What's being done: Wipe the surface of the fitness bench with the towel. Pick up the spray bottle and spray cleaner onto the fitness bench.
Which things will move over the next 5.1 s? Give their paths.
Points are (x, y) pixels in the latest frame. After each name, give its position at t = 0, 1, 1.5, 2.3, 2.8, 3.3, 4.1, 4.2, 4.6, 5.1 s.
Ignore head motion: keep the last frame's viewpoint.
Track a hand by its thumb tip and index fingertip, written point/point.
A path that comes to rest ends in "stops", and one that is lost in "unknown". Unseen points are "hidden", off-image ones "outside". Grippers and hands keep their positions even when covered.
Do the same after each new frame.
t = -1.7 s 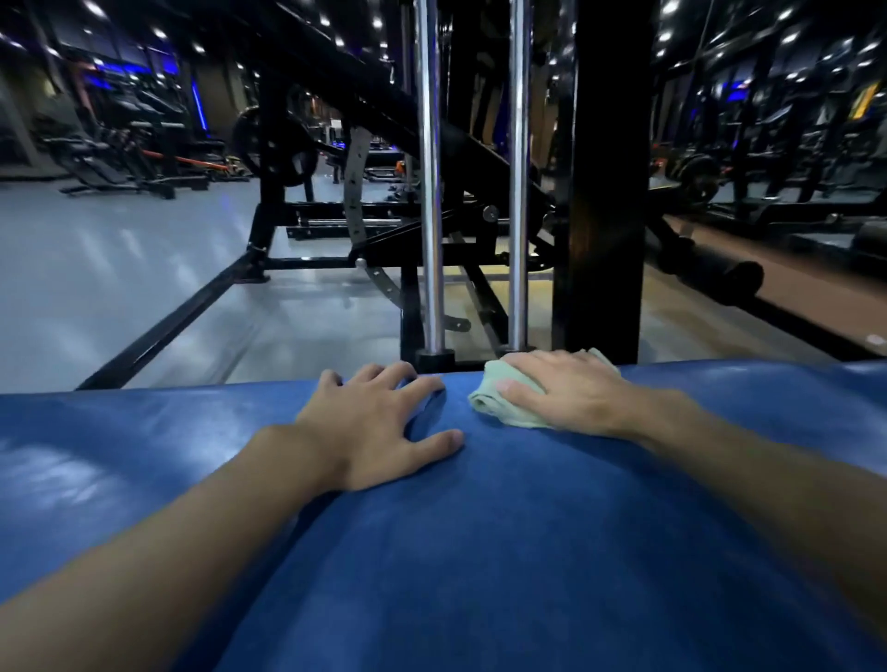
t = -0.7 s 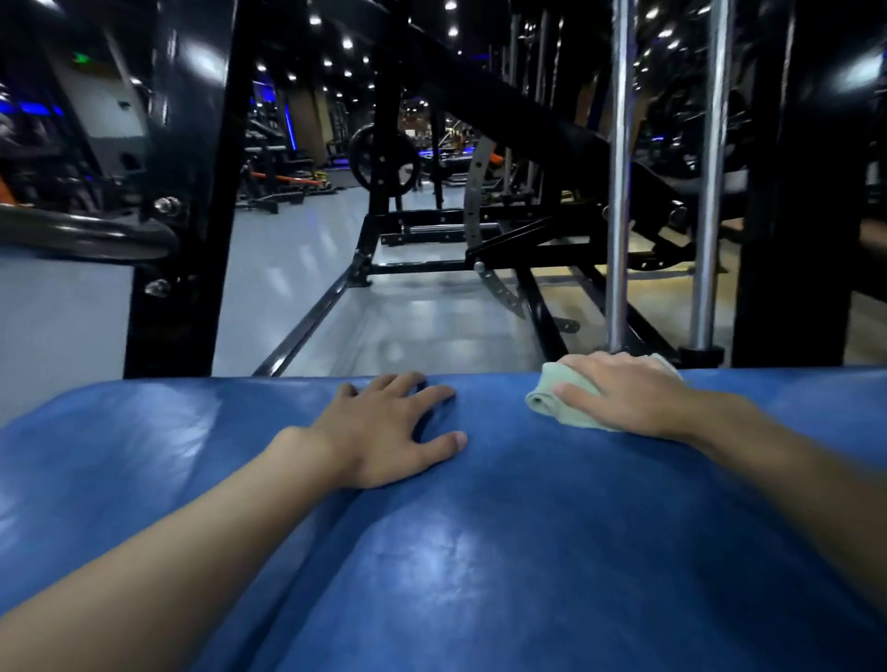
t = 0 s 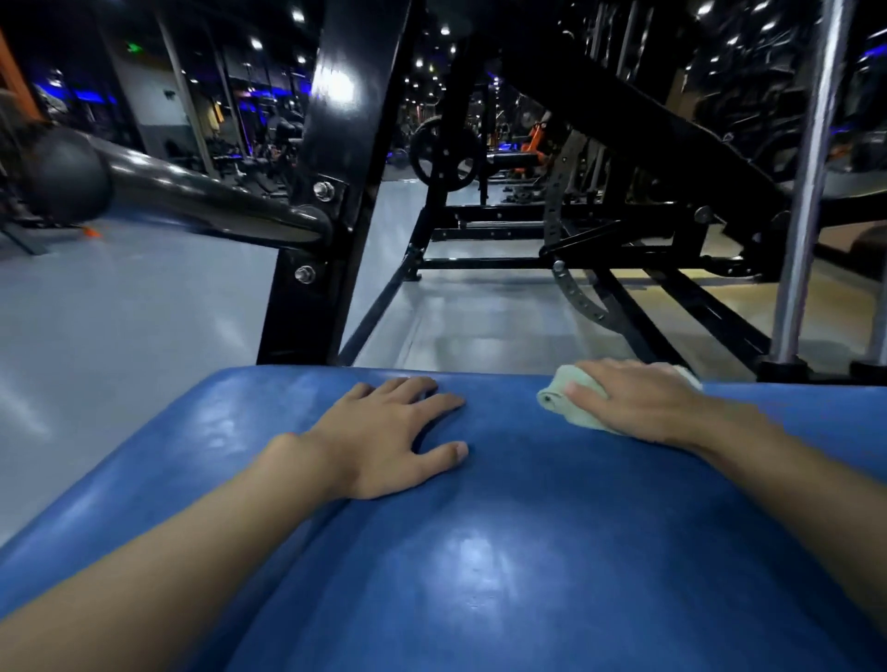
light green towel: (593, 395) (285, 388) (149, 435) outside (252, 647) (701, 645) hidden hidden hidden hidden
left hand: (464, 443)/(463, 393) (174, 473)/(207, 419) outside/(54, 494) outside outside/(231, 590) (639, 618)/(614, 583) unknown
right hand: (565, 382)/(568, 365) (260, 384)/(278, 360) (109, 441)/(157, 448) outside outside/(221, 546) (683, 658)/(638, 523) unknown

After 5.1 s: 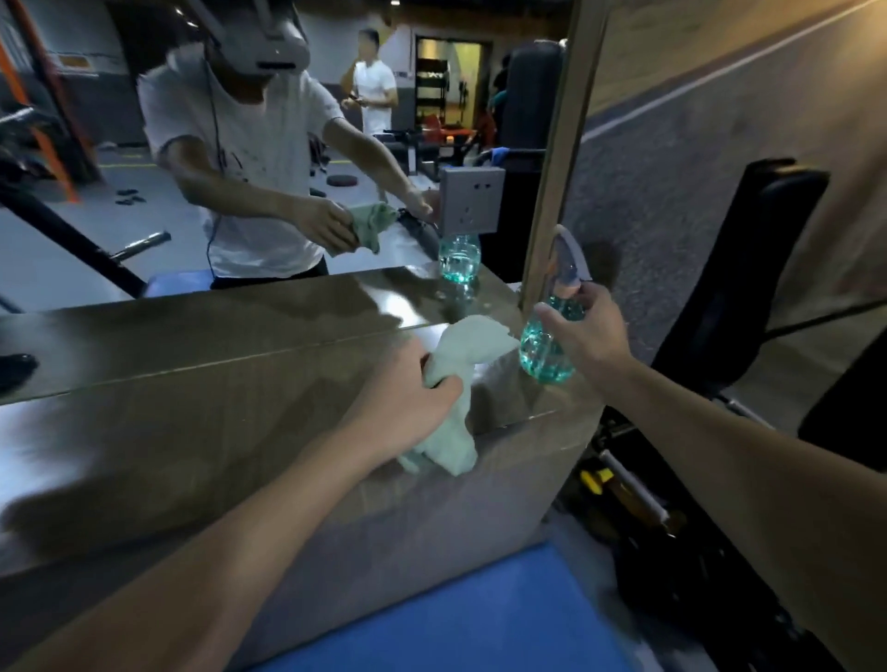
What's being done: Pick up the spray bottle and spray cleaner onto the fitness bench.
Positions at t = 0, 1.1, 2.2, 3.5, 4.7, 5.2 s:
light green towel: (452, 388) (475, 665) outside outside outside hidden
teal spray bottle: (552, 333) outside outside outside outside outside
left hand: (456, 373)/(438, 380) outside/(468, 651) outside outside outside outside
right hand: (537, 302)/(569, 291) outside outside outside outside outside

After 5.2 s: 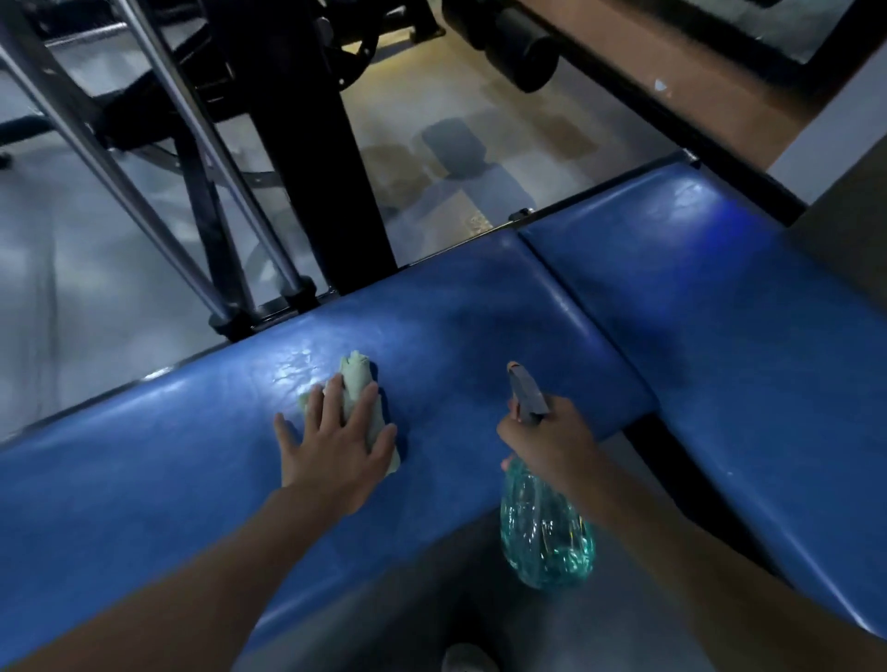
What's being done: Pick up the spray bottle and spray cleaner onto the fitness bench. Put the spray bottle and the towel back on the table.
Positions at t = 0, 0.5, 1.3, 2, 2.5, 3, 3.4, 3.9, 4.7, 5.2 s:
light green towel: (353, 407) (201, 495) outside outside outside outside hidden hidden hidden hidden
teal spray bottle: (543, 506) (419, 605) outside outside outside outside hidden hidden hidden hidden
left hand: (387, 424)/(371, 378) (242, 509)/(232, 458) outside outside outside outside unknown
right hand: (507, 425)/(509, 429) (356, 526)/(367, 536) outside outside outside outside unknown

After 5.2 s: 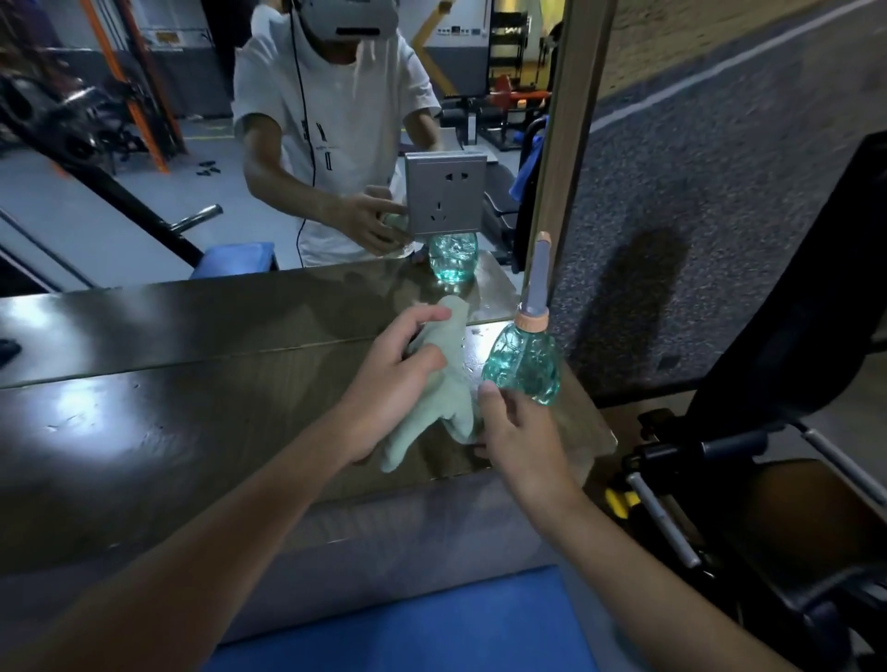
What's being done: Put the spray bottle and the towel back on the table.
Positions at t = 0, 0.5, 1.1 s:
light green towel: (438, 385) (392, 420) (377, 411)
left hand: (440, 352)/(458, 315) (372, 398)/(388, 369) (369, 424)/(372, 377)
right hand: (478, 378)/(467, 406) (427, 423)/(428, 406) (397, 428)/(394, 394)

